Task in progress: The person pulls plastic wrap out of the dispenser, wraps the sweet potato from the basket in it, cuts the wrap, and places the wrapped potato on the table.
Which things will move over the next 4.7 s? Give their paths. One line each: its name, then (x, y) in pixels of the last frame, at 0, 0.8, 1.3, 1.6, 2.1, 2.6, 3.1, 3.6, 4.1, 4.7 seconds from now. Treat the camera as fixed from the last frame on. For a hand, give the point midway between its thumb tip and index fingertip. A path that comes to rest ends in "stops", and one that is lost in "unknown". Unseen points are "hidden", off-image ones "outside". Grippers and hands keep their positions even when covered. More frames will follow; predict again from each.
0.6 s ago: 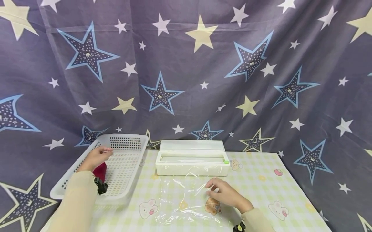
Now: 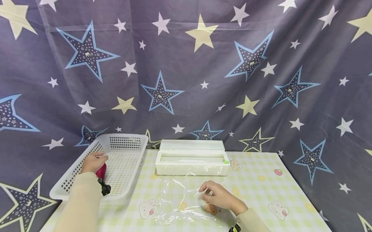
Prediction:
purple sweet potato: (101, 171) (102, 172) (108, 174) (112, 175) (112, 172) (114, 166) (116, 160) (122, 160) (133, 161) (148, 166)
left hand: (101, 155) (102, 162) (106, 171) (107, 175) (109, 170) unknown
right hand: (195, 193) (191, 196) (187, 196) (184, 195) (183, 192) (184, 190) (181, 184) (180, 181) (178, 180) (177, 177)

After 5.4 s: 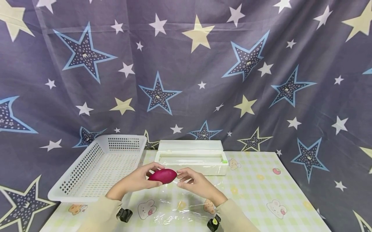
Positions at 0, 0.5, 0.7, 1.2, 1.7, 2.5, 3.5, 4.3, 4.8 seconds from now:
purple sweet potato: (162, 177) (170, 179) (172, 178) (177, 176) (184, 179) (191, 188) (194, 205) stops
left hand: (159, 175) (166, 177) (166, 176) (166, 176) (170, 178) (178, 188) (180, 204) stops
right hand: (172, 177) (174, 177) (176, 177) (182, 175) (189, 177) (195, 187) (197, 204) stops

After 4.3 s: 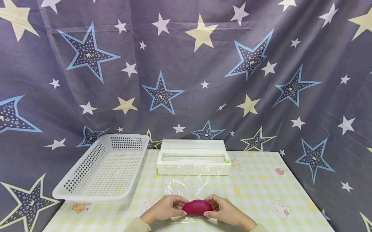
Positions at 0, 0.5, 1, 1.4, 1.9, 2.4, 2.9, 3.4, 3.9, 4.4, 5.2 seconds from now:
clear plastic wrap sheet: (192, 194) (192, 194) (192, 194) (192, 194) (192, 194) (192, 194) (192, 194) (192, 193) (194, 191) (194, 189) (195, 187)
left hand: (183, 208) (183, 206) (183, 205) (183, 205) (179, 205) (172, 214) (172, 220) (171, 217) (174, 211) (176, 205) (178, 196)
right hand: (199, 205) (200, 202) (200, 202) (200, 202) (204, 202) (211, 214) (212, 222) (213, 221) (211, 214) (211, 207) (208, 197)

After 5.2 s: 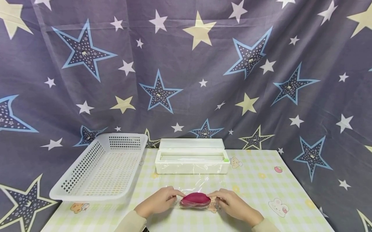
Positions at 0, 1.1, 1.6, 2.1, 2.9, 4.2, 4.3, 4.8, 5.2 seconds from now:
purple sweet potato: (195, 200) (195, 191) (195, 189) (195, 190) (195, 190) (195, 188) (195, 186) (194, 183) (195, 182)
clear plastic wrap sheet: (194, 187) (193, 181) (194, 180) (194, 180) (194, 180) (194, 179) stops
left hand: (177, 196) (178, 186) (177, 185) (178, 186) (184, 184) (186, 185) (185, 184) (183, 180) (182, 178)
right hand: (206, 196) (204, 185) (203, 184) (202, 179) (194, 188) (194, 183) (194, 182) (195, 177) unknown

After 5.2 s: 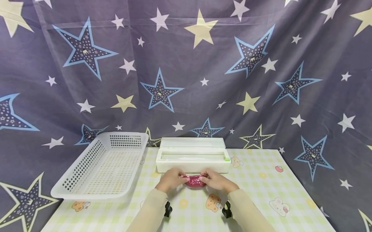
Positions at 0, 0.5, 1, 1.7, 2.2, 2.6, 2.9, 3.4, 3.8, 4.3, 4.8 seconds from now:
left hand: (183, 177) (190, 179) (190, 178) (190, 175) (187, 175) (169, 156) (160, 153) (159, 155) stops

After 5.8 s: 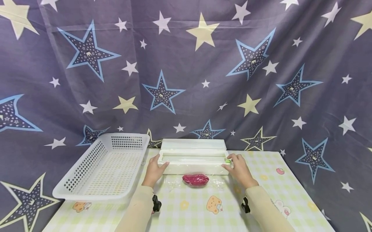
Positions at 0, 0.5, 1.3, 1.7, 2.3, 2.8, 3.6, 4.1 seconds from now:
green slide cutter: (228, 161) (228, 162) (226, 162) (225, 162) (223, 162) (222, 161) (221, 161) (219, 161)

